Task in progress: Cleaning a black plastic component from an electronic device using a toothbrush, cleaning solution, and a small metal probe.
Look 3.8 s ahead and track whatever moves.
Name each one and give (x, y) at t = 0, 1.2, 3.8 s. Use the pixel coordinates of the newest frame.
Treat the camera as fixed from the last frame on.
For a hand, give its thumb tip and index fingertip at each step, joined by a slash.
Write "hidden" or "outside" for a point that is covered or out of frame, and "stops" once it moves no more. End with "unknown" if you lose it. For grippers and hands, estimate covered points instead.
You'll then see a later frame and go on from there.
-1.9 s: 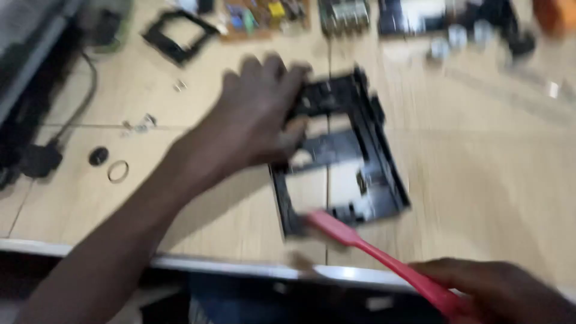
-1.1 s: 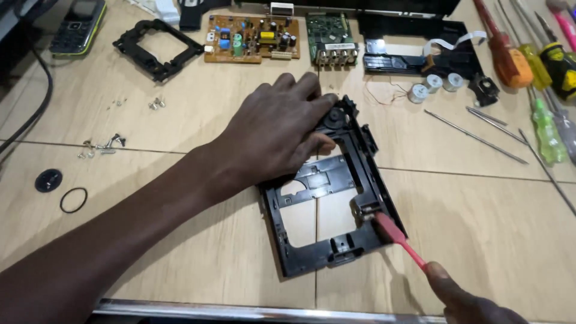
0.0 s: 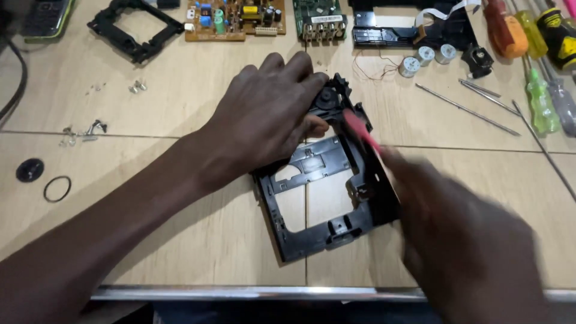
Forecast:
black plastic disc drive chassis: (320, 167) (325, 175) (342, 156)
pink toothbrush: (380, 151) (426, 231) hidden
left hand: (328, 130)/(325, 83) (328, 134)/(320, 96) (333, 119)/(306, 75)
right hand: (400, 196)/(385, 153) (474, 222)/(441, 209) (493, 237)/(517, 180)

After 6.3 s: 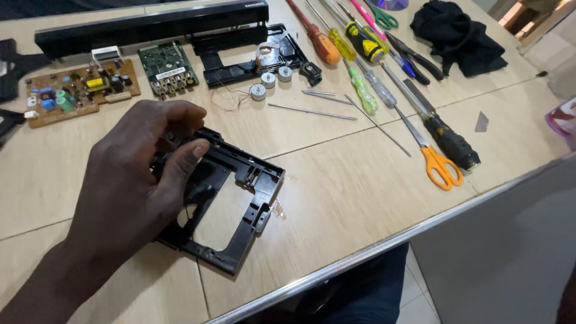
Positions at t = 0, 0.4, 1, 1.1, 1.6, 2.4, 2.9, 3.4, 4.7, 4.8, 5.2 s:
black plastic disc drive chassis: (216, 193) (208, 190) (186, 182) (188, 180) (186, 181) (186, 180) (182, 178) (184, 179) (188, 182) stops
pink toothbrush: hidden hidden (400, 151) (382, 155) (315, 155) (280, 144) (287, 156) (319, 140) (291, 137) (275, 150) (260, 149)
left hand: (201, 145)/(198, 115) (183, 135)/(178, 107) (240, 265)/(238, 136) (247, 260)/(238, 132) (259, 258)/(227, 126) (252, 254)/(225, 121) (244, 257)/(222, 123) (251, 260)/(227, 124) (255, 265)/(229, 130) (257, 264)/(230, 127) (259, 267)/(219, 122)

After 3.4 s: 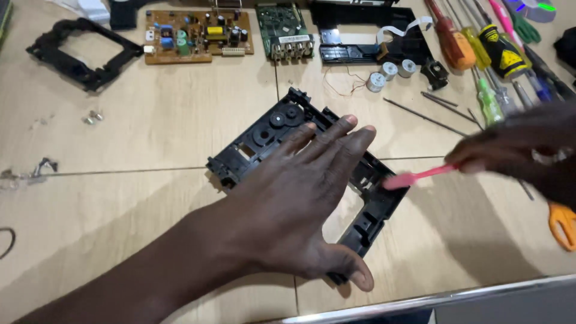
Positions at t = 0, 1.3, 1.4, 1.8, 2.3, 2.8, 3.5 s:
black plastic disc drive chassis: (308, 176) (311, 180) (311, 180) (313, 182) (312, 186) (311, 192) (318, 184)
pink toothbrush: (445, 168) (421, 158) (407, 170) (392, 165) (416, 165) (479, 171) (421, 179)
left hand: (374, 293)/(376, 130) (376, 299)/(376, 137) (378, 299)/(378, 134) (381, 303)/(373, 127) (382, 304)/(374, 133) (386, 300)/(386, 131) (328, 302)/(368, 155)
right hand: (504, 161)/(482, 156) (432, 145)/(416, 152) (416, 148)/(404, 159) (404, 152)/(394, 167) (428, 155)/(416, 162) (503, 172)/(480, 167) (434, 180)/(414, 174)

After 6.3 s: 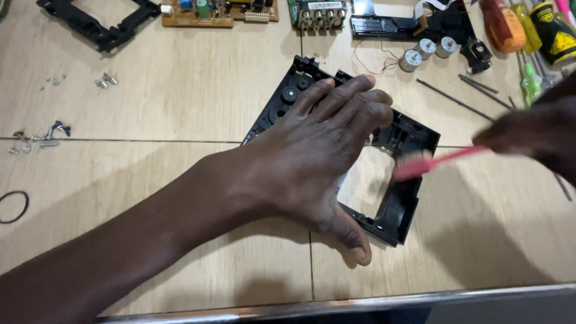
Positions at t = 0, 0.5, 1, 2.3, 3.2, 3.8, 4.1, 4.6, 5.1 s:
black plastic disc drive chassis: (340, 148) (341, 151) (349, 153) (344, 189) (327, 208) (328, 215) (328, 210) stops
pink toothbrush: hidden hidden (489, 137) (529, 182) (447, 172) (449, 177) (480, 211) (439, 206) (428, 234)
left hand: (362, 264)/(390, 113) (368, 268)/(395, 114) (372, 266)/(401, 123) (351, 148)/(337, 79) (347, 135)/(377, 113) (351, 144)/(372, 125) (343, 145)/(372, 124) (344, 148)/(370, 126) (342, 145)/(371, 122)

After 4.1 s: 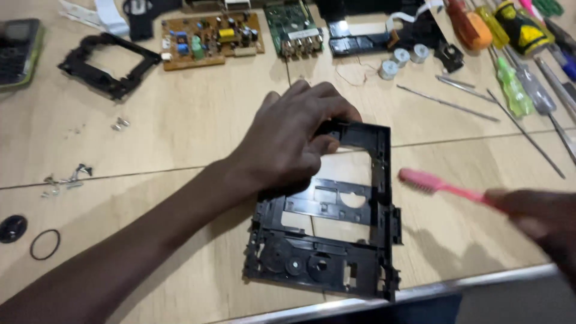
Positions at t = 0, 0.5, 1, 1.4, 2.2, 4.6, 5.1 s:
black plastic disc drive chassis: (324, 209) (324, 212) (327, 210) (353, 212) (359, 209) (352, 205) (349, 199)
pink toothbrush: (468, 193) (423, 191) (420, 220) (426, 200) (429, 205) hidden hidden
left hand: (329, 148)/(351, 127) (330, 151)/(350, 129) (327, 149)/(349, 125) (329, 156)/(351, 121) (321, 159)/(350, 114) (314, 153)/(339, 113) (307, 146)/(332, 106)
right hand: (515, 215)/(485, 193) (456, 217)/(428, 195) (456, 253)/(427, 208) (455, 274)/(432, 210) (462, 251)/(433, 208) unknown

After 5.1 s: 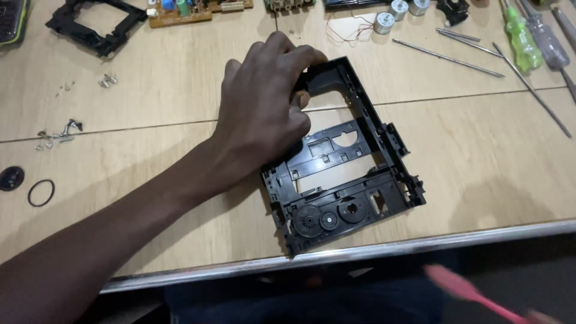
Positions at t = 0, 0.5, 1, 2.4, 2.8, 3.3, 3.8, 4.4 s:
black plastic disc drive chassis: (338, 158) (347, 164) (343, 162) (326, 160) (381, 136) (365, 142) (361, 129) (359, 127)
pink toothbrush: hidden hidden (428, 188) outside (565, 83) (486, 128) (508, 129) (537, 130)
left hand: (295, 103)/(321, 60) (303, 108)/(330, 66) (303, 105)/(328, 67) (302, 117)/(333, 99) (306, 105)/(314, 70) (311, 96)/(310, 58) (375, 246)/(424, 107) (377, 248)/(420, 118)

